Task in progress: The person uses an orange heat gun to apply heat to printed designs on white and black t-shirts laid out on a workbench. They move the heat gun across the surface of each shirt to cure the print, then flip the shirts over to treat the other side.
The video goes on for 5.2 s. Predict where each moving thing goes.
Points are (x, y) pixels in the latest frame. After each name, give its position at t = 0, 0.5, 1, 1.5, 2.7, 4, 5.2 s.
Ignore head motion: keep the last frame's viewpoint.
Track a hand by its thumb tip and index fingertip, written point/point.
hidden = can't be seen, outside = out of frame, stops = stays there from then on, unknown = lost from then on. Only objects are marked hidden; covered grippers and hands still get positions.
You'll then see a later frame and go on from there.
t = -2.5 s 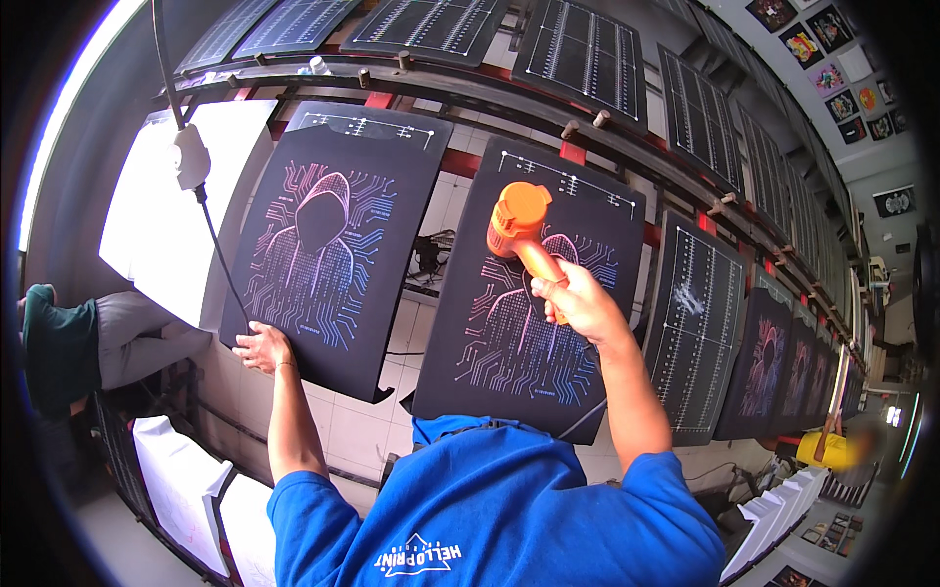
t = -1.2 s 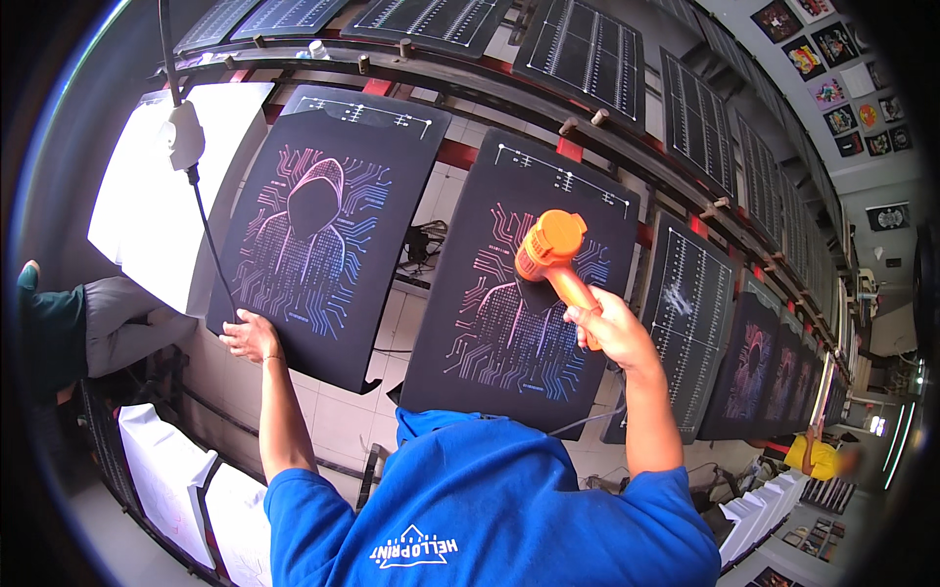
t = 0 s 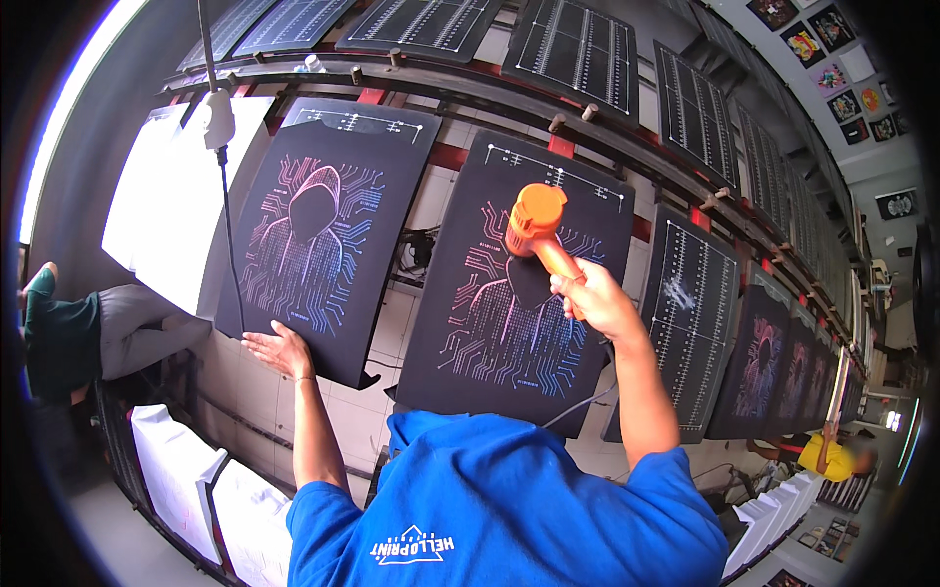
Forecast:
orange heat gun: (542, 230) (556, 223) (571, 201) (566, 208) (600, 234) (606, 253) (632, 221)
left hand: (272, 322)/(244, 335) (315, 291)/(287, 283) (359, 229)/(334, 212) (329, 270)/(308, 249) unknown
right hand: (552, 278)/(552, 280) (565, 270)/(563, 273) (577, 247)/(572, 247) (578, 252)/(574, 253) (604, 280)/(599, 274) (610, 301)/(604, 298) (628, 260)/(622, 263)

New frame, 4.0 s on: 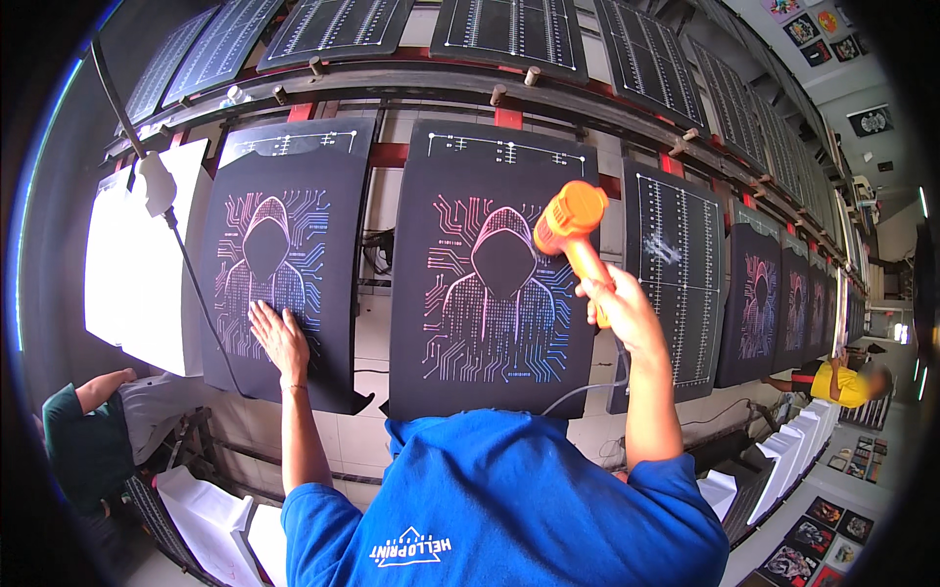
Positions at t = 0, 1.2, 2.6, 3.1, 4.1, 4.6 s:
orange heat gun: (573, 229) (596, 188) (582, 238) (572, 248) (583, 286) (566, 276)
right hand: (586, 281)/(580, 277) (599, 232)/(594, 234) (593, 290)/(589, 287) (585, 301)/(577, 296) (591, 336)/(585, 331) (577, 326)/(570, 324)

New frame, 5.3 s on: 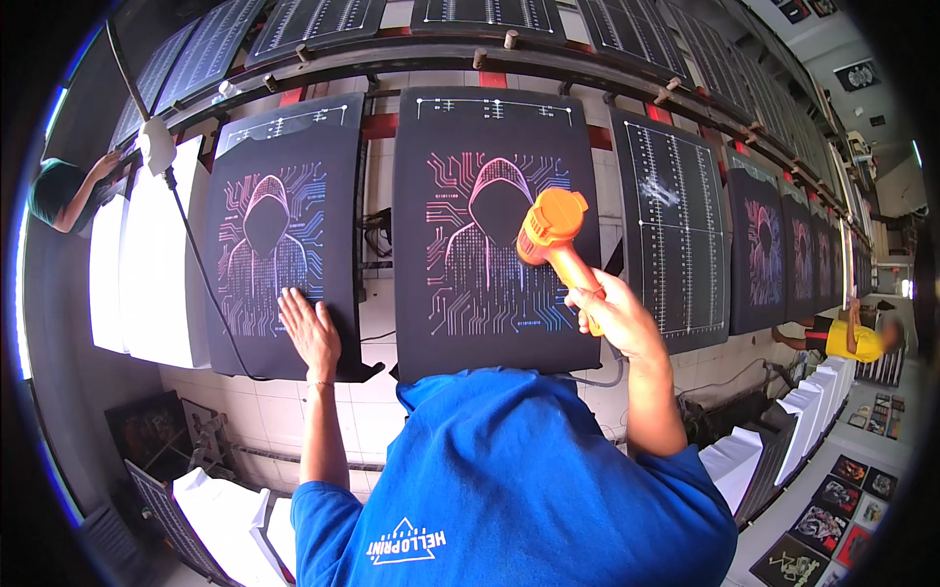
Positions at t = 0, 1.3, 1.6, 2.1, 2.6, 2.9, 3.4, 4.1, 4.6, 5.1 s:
orange heat gun: (554, 236) (539, 290) (538, 292) (542, 305) (533, 278) (529, 262) (519, 230) (515, 203) (509, 284) (512, 316)
left hand: (317, 305)/(292, 289) (279, 303)/(254, 298) (309, 302)/(283, 289) (298, 298)/(272, 290) (288, 308)/(262, 301) (296, 300)/(269, 293) (281, 305)/(256, 300) unknown
right hand: (573, 291)/(566, 286) (571, 340)/(565, 335) (570, 343)/(562, 336) (562, 365)/(555, 356) (551, 338)/(547, 332) (552, 319)/(545, 309) (541, 285)/(538, 283) (534, 261)/(528, 255) (543, 335)/(537, 330) (540, 369)/(533, 361)

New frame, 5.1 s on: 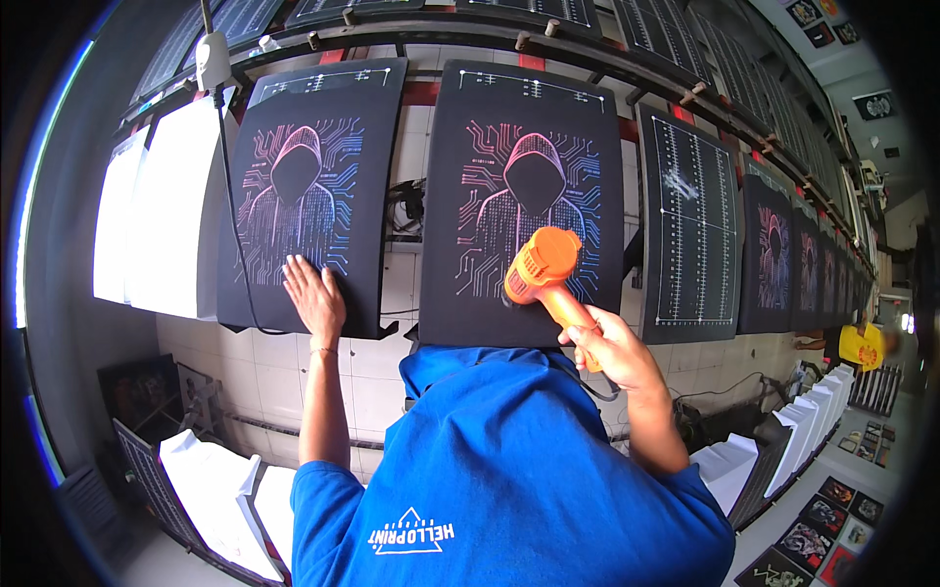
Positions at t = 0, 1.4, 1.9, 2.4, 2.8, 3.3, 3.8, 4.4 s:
orange heat gun: (545, 274) (504, 276) (471, 272) (485, 267) (476, 250) (473, 210) (505, 218) (499, 186)
left hand: (318, 270)/(291, 256) (325, 266)/(295, 256) (326, 269)/(296, 258) (320, 270)/(290, 261) (350, 279)/(319, 262) (288, 262)/(260, 259) (304, 238)/(280, 227) (329, 220)/(305, 200)
right hand: (570, 328)/(561, 323) (531, 329)/(527, 322) (499, 328)/(498, 324) (511, 325)/(509, 320) (505, 305)/(501, 300) (499, 264)/(494, 258) (524, 269)/(518, 266) (521, 231)/(514, 231)

